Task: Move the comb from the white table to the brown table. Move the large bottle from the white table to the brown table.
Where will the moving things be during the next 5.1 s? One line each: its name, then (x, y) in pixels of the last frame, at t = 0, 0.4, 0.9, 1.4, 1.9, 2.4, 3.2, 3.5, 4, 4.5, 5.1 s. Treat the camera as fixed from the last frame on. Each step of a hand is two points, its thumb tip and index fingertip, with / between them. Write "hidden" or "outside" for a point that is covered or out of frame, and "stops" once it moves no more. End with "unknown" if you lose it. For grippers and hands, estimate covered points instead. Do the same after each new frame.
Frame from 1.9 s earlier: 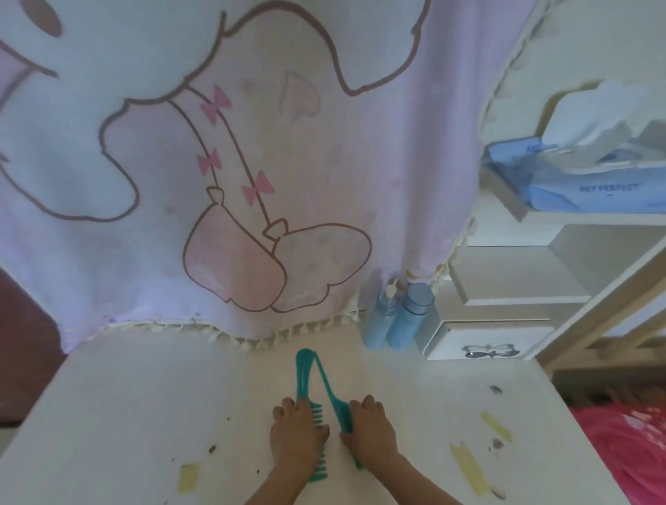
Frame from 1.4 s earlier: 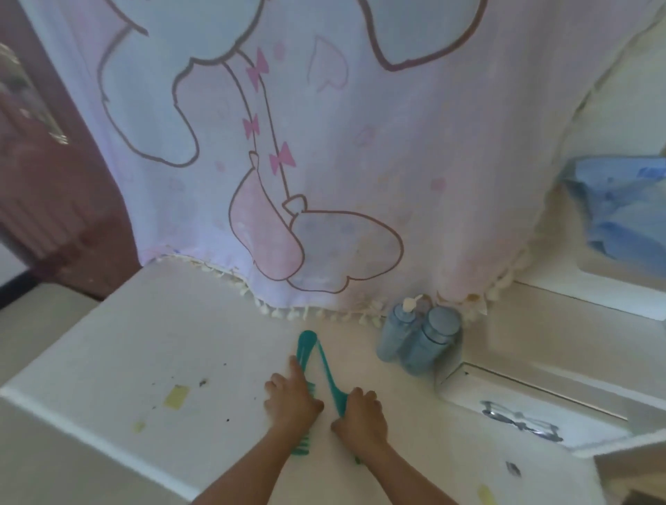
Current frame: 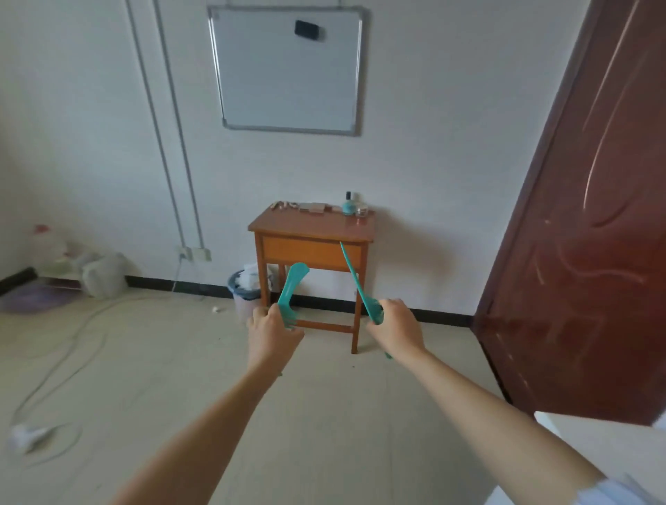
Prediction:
teal wide-tooth comb: (285, 311) (273, 271) (301, 230) (295, 205) (323, 208) (332, 210) (324, 201) (324, 201) hidden hidden hidden
teal rat-tail comb: (369, 305) (332, 259) (340, 225) (326, 207) (341, 208) (339, 209) (329, 197) (329, 197) hidden hidden hidden
left hand: (293, 327)/(283, 311) (276, 279)/(263, 271) (304, 241)/(296, 238) (298, 215)/(289, 210) (326, 218)/(320, 216) (334, 217)/(328, 216) (330, 206)/(333, 203) (345, 205)/(352, 203) (381, 224)/(394, 222) (393, 276)/(411, 280) (500, 355)/(535, 363)
right hand: (368, 317)/(374, 305) (328, 274)/(334, 270) (337, 240)/(340, 236) (326, 220)/(330, 215) (340, 221)/(345, 220) (337, 218)/(340, 220) (344, 208)/(350, 204) (356, 214)/(366, 211) (379, 242)/(396, 240) (355, 302)/(378, 306) (441, 389)/(482, 410)

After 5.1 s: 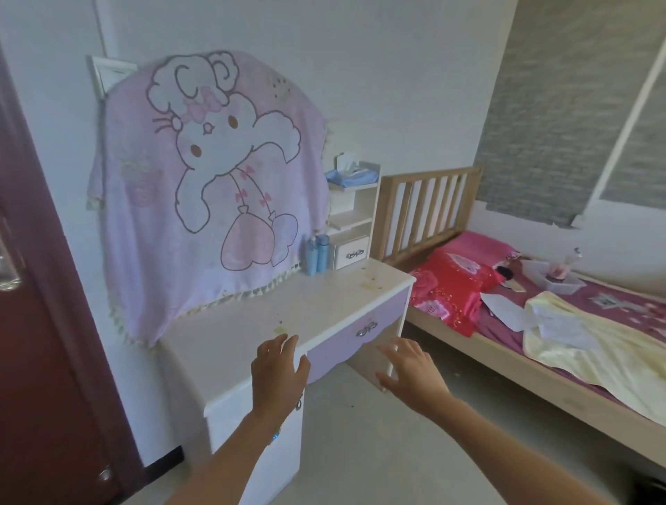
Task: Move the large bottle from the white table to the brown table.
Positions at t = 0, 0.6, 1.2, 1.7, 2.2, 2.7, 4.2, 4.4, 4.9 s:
blue pump bottle: (310, 256) (310, 256) (310, 256) (310, 256) (310, 256) (311, 257) (373, 284) (408, 305) outside
large blue flask bottle: (323, 253) (323, 253) (323, 253) (323, 253) (323, 253) (320, 251) (356, 260) (385, 264) (543, 329)
left hand: (301, 352)/(293, 332) (346, 302)/(338, 293) (329, 298)/(319, 294) (312, 278)/(303, 275) (317, 262)/(303, 258) (317, 249)/(309, 245) (375, 271)/(372, 270) (410, 293)/(409, 292) (662, 386)/outside
right hand: (374, 369)/(373, 338) (402, 303)/(401, 285) (382, 287)/(378, 276) (349, 268)/(347, 260) (334, 240)/(329, 241) (321, 247)/(318, 238) (360, 258)/(349, 248) (388, 261)/(381, 250) (554, 331)/(555, 307)

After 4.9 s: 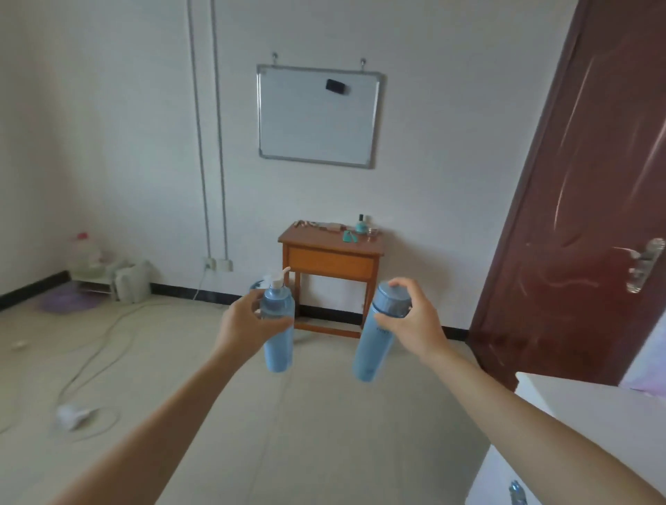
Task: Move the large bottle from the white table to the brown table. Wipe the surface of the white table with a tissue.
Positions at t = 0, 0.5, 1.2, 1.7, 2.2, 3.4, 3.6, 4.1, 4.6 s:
blue pump bottle: (277, 327) (233, 290) (310, 234) (331, 217) (351, 219) (360, 225) stops
large blue flask bottle: (380, 331) (314, 273) (355, 229) (358, 215) (369, 220) stops
left hand: (291, 318)/(280, 296) (242, 277)/(231, 264) (316, 225)/(306, 220) (334, 212)/(329, 208) (353, 215)/(350, 212) (363, 221)/(359, 218) (360, 224)/(357, 220) (358, 217)/(362, 214) (388, 220)/(398, 215)
right hand: (373, 314)/(385, 285) (309, 256)/(317, 236) (352, 221)/(356, 209) (357, 210)/(361, 200) (369, 216)/(372, 209) (371, 223)/(372, 215) (372, 222)/(378, 211) (369, 223)/(378, 216) (383, 222)/(407, 229)

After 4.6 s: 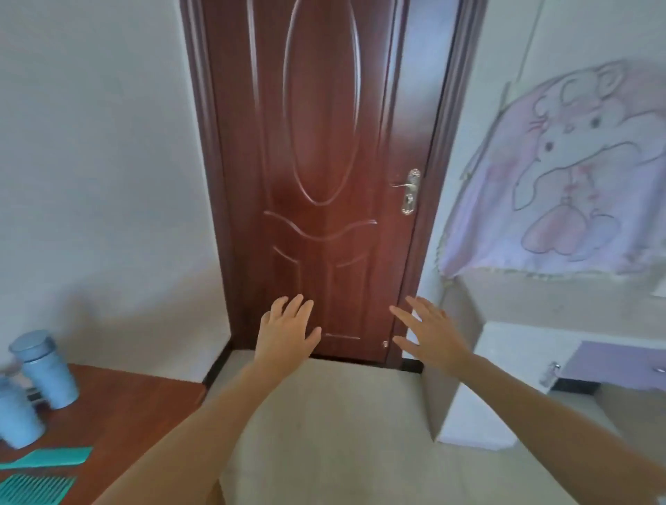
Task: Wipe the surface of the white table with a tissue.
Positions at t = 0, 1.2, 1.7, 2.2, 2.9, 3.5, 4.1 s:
left hand: (319, 320)/(309, 290) outside outside outside outside outside outside
right hand: (396, 333)/(389, 301) outside outside outside outside outside outside

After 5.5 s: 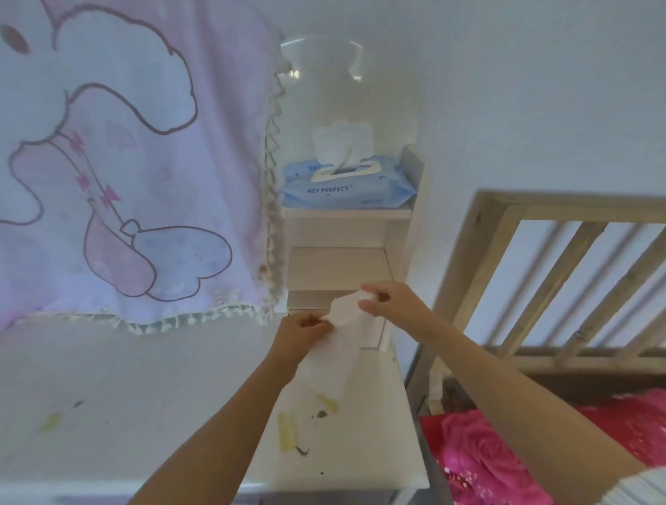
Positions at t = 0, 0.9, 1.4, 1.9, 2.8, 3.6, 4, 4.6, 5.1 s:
white wet tissue: (337, 349) (391, 376) (344, 383) (311, 409) (271, 477) (282, 493) (345, 371) (276, 442) (253, 368)
narrow yellow paper scrap: (328, 403) (328, 403) (328, 403) (308, 426) hidden hidden hidden hidden hidden
left hand: (331, 327)/(335, 321) (244, 416)/(232, 421) (246, 413)/(235, 409) (245, 414)/(234, 420) (238, 428)/(236, 416) (240, 420)/(238, 404) (237, 429)/(235, 417) (234, 419)/(238, 391) (108, 405)/(105, 395)
right hand: (357, 300)/(355, 286) (387, 366)/(391, 363) (361, 390)/(343, 385) (323, 417)/(306, 407) (298, 474)/(273, 476) (302, 489)/(283, 485) (353, 383)/(344, 371) (284, 442)/(271, 435) (254, 379)/(258, 368)

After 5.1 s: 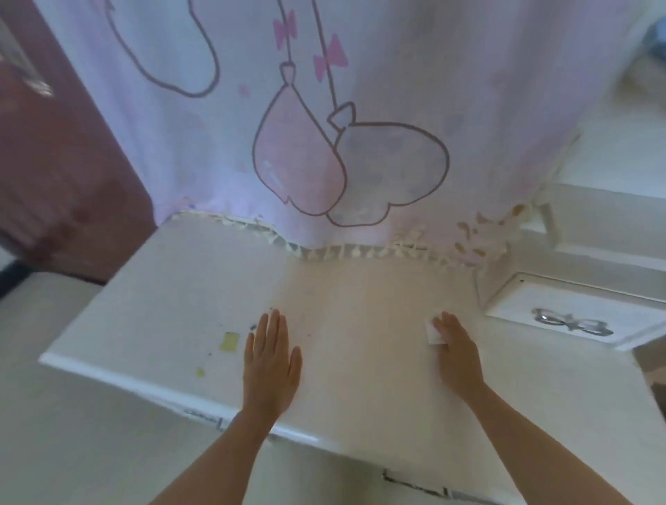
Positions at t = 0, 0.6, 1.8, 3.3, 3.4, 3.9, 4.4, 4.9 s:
white wet tissue: (437, 330) (381, 286) (248, 368) (328, 310) (270, 362) (308, 306) (236, 309) (225, 266)
left hand: (294, 343)/(281, 326) (161, 330)/(150, 300) (159, 334)/(162, 305) (158, 333)/(161, 302) (159, 333)/(162, 304) (163, 327)/(160, 301) (111, 313)/(112, 311) (97, 319)/(117, 288)
right hand: (446, 348)/(436, 328) (385, 298)/(383, 285) (251, 376)/(242, 357) (329, 313)/(324, 301) (268, 364)/(262, 349) (315, 316)/(316, 295) (231, 322)/(234, 298) (236, 277)/(230, 252)

